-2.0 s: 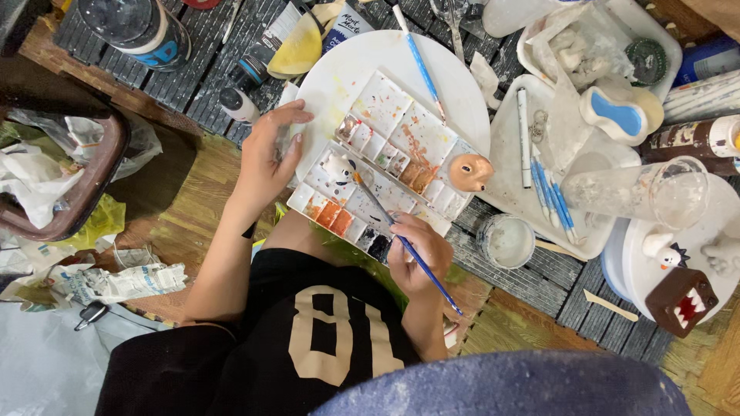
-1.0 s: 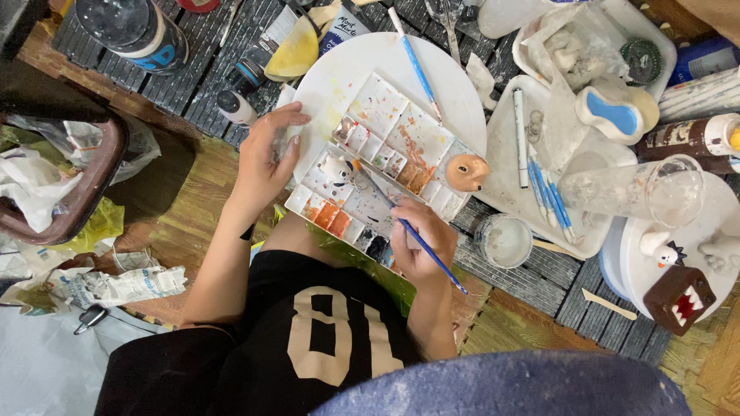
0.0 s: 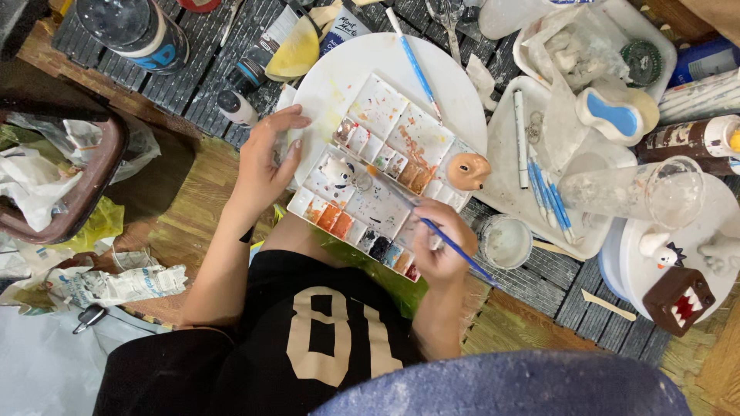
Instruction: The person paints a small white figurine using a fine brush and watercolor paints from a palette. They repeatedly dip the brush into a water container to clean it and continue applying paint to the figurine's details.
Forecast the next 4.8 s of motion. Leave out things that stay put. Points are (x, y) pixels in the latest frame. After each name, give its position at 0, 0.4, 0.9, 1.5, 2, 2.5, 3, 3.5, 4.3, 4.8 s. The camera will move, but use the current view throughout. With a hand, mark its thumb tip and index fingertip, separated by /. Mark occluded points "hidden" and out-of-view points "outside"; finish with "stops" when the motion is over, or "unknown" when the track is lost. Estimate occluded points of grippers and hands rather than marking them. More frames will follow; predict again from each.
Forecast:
dark blue paintbrush: (434, 228) (463, 234) (511, 281) (487, 256) (506, 232) (514, 218) (519, 205) (519, 198) (544, 211) (511, 216)
round white turntable: (387, 128) (394, 128) (393, 137) (391, 144) (394, 139) stops
white folding paint palette: (380, 177) (400, 173) (436, 159) (440, 134) (442, 124) stops
small white figurine with black spots: (338, 171) (351, 182) (416, 206) (463, 183) (464, 174) stops
round peach-colored figurine: (467, 171) (481, 154) (472, 82) (416, 68) (415, 60) stops
light blue and white fine brush: (415, 67) (410, 60) (346, 92) (340, 170) (344, 158) stops
left hand: (297, 142)/(301, 123) (310, 164)/(310, 146) (355, 223)/(363, 214) (412, 255)/(429, 224) (417, 246)/(434, 212) (411, 231)/(421, 206) stops
right hand: (423, 219)/(421, 209) (449, 227)/(458, 221) (501, 269)/(505, 267) (482, 251)/(486, 244) (503, 226)/(500, 219) (513, 210)/(509, 204) (512, 200)/(517, 194) (510, 195)/(516, 188) (536, 204)/(541, 199) (504, 213)/(509, 208)

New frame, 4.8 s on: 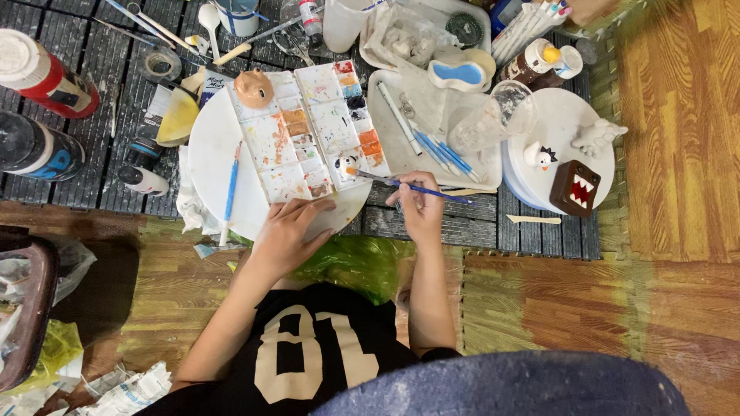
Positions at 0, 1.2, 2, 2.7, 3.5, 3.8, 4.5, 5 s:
dark blue paintbrush: (410, 187) (420, 175) (429, 178) (425, 158) (430, 199) (370, 219) (341, 239) (325, 244)
round white turntable: (280, 159) (280, 159) (280, 159) (280, 159) (272, 162) (271, 165) (272, 171) (268, 171)
white folding paint palette: (309, 132) (309, 132) (309, 132) (309, 132) (314, 171) (303, 191) (288, 204) (284, 203)
small white figurine with black spots: (346, 166) (346, 166) (346, 166) (346, 166) (309, 211) (265, 218) (246, 216) (243, 217)
round peach-colored figurine: (253, 89) (253, 89) (253, 89) (253, 89) (311, 98) (337, 138) (346, 168) (345, 168)
light blue and white fine brush: (231, 190) (231, 190) (231, 190) (231, 190) (213, 133) (241, 109) (262, 111) (260, 111)
left hand: (329, 233)/(326, 208) (329, 234)/(326, 206) (327, 235)/(326, 208) (328, 235)/(323, 212) (261, 240)/(256, 216) (226, 246)/(213, 227) (206, 235)/(198, 209) (202, 236)/(194, 209)
right hand: (403, 186)/(405, 181) (415, 172)/(415, 170) (425, 172)/(422, 173) (420, 149)/(416, 152) (423, 191)/(419, 191) (366, 214)/(363, 211) (332, 233)/(333, 225) (316, 237)/(314, 233)

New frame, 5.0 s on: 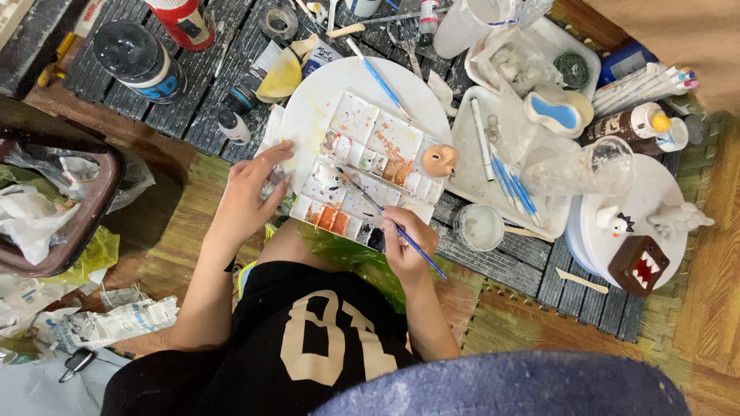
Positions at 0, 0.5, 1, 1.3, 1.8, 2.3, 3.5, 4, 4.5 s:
dark blue paintbrush: (395, 226) (406, 236) (417, 231) (433, 226) (407, 255) (428, 252) (452, 240) (465, 242) (440, 266)
white folding paint palette: (369, 176) (369, 176) (381, 173) (386, 171) (397, 167) (397, 162) stops
small white figurine with black spots: (330, 177) (330, 177) (341, 184) (354, 192) (374, 194) (378, 195) stops
round peach-colored figurine: (438, 161) (438, 161) (443, 144) (434, 119) (434, 105) (430, 99) stops
light blue and white fine brush: (380, 81) (380, 81) (368, 78) (340, 79) (334, 88) (328, 91) stops
left hand: (287, 184)/(289, 156) (287, 185)/(289, 157) (299, 193)/(293, 173) (306, 198)/(303, 183) (329, 207)/(330, 193) (339, 210)/(340, 198) stops
right hand: (389, 218)/(389, 213) (398, 225)/(393, 223) (407, 221)/(403, 219) (433, 219)/(429, 217) (398, 242)/(401, 239) (422, 240)/(418, 239) (453, 237)/(447, 229) (465, 236)/(459, 230) (435, 254)/(430, 251)

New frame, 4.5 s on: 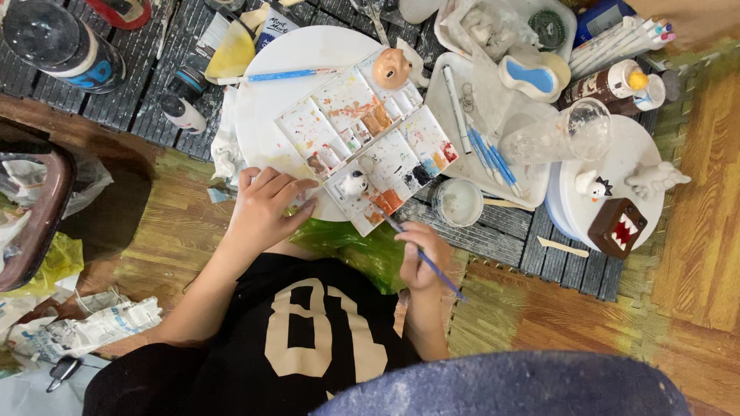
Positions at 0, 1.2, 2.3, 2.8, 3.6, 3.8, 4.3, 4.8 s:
dark blue paintbrush: (416, 250) (437, 212) (431, 232) (441, 232) (444, 220) (455, 218) (434, 232) (455, 224)
white folding paint palette: (367, 141) (367, 141) (367, 124) stops
small white figurine with black spots: (353, 183) (353, 183) (367, 176) stops
round peach-colored figurine: (391, 69) (391, 69) (366, 52) stops
light blue and white fine brush: (279, 75) (279, 75) (264, 101) stops
left hand: (312, 202)/(312, 186) (311, 202)/(312, 186) (329, 215)/(331, 200) stops
right hand: (411, 238)/(405, 235) (435, 205)/(427, 202) (427, 224)/(424, 220) (435, 223)/(429, 217) (448, 214)/(439, 213) (462, 212)/(453, 209) (426, 222)/(419, 218) (459, 219)/(453, 214)

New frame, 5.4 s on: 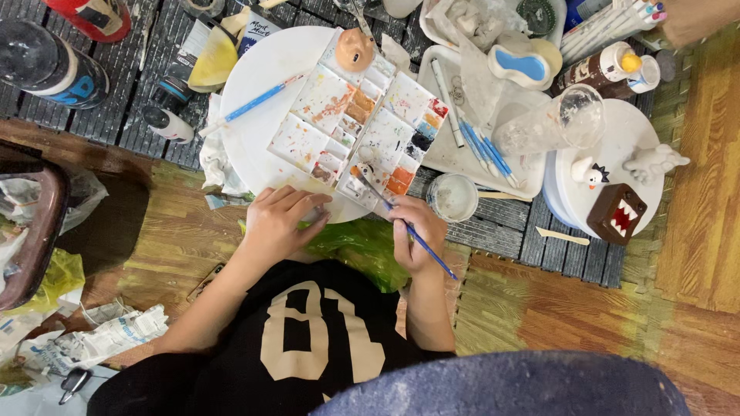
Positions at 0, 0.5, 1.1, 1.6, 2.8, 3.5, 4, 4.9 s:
dark blue paintbrush: (405, 224) (426, 238) (424, 238) (419, 254) (446, 234) (433, 238) (427, 206) (400, 153)
right hand: (399, 216)/(397, 213) (414, 224)/(408, 223) (415, 225)/(415, 224) (415, 245)/(410, 241) (447, 231)/(437, 225) (432, 233)/(425, 228) (425, 197)/(420, 191) (383, 160)/(393, 160)

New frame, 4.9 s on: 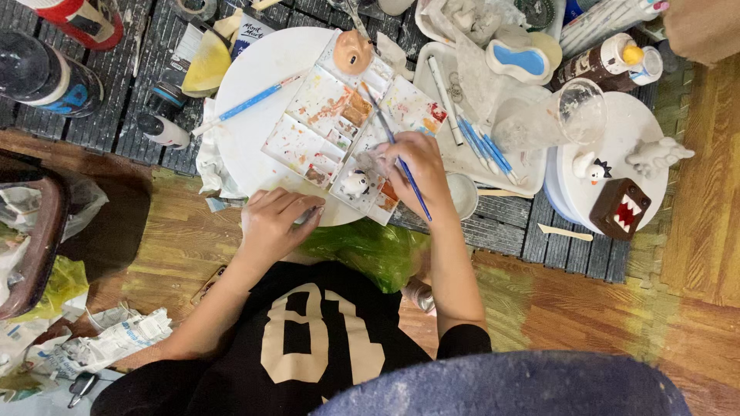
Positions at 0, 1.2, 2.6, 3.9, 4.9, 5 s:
dark blue paintbrush: (397, 151) (422, 146) (450, 237) (412, 235) (305, 229) (304, 228)
round white turntable: (314, 126) (318, 129) (319, 127) (309, 128) (300, 133) (300, 133)
white folding paint palette: (353, 126) (355, 132) (358, 131) (341, 158) (306, 168) (306, 168)
small white figurine with black spots: (354, 183) (353, 187) (353, 187) (296, 185) (270, 172) (270, 172)
round peach-colored figurine: (351, 53) (357, 58) (362, 57) (392, 106) (383, 152) (383, 152)
light blue and white fine brush: (247, 103) (251, 102) (253, 98) (289, 56) (308, 63) (308, 63)
left hand: (317, 208)/(317, 203) (314, 208)/(314, 202) (314, 207)/(315, 203) (252, 181)/(245, 171) (227, 179)/(225, 164) (227, 180)/(225, 164)
right hand: (380, 159)/(389, 159) (400, 174)/(409, 159) (453, 233)/(433, 212) (398, 231)/(400, 229) (291, 226)/(288, 219) (292, 226)/(293, 220)

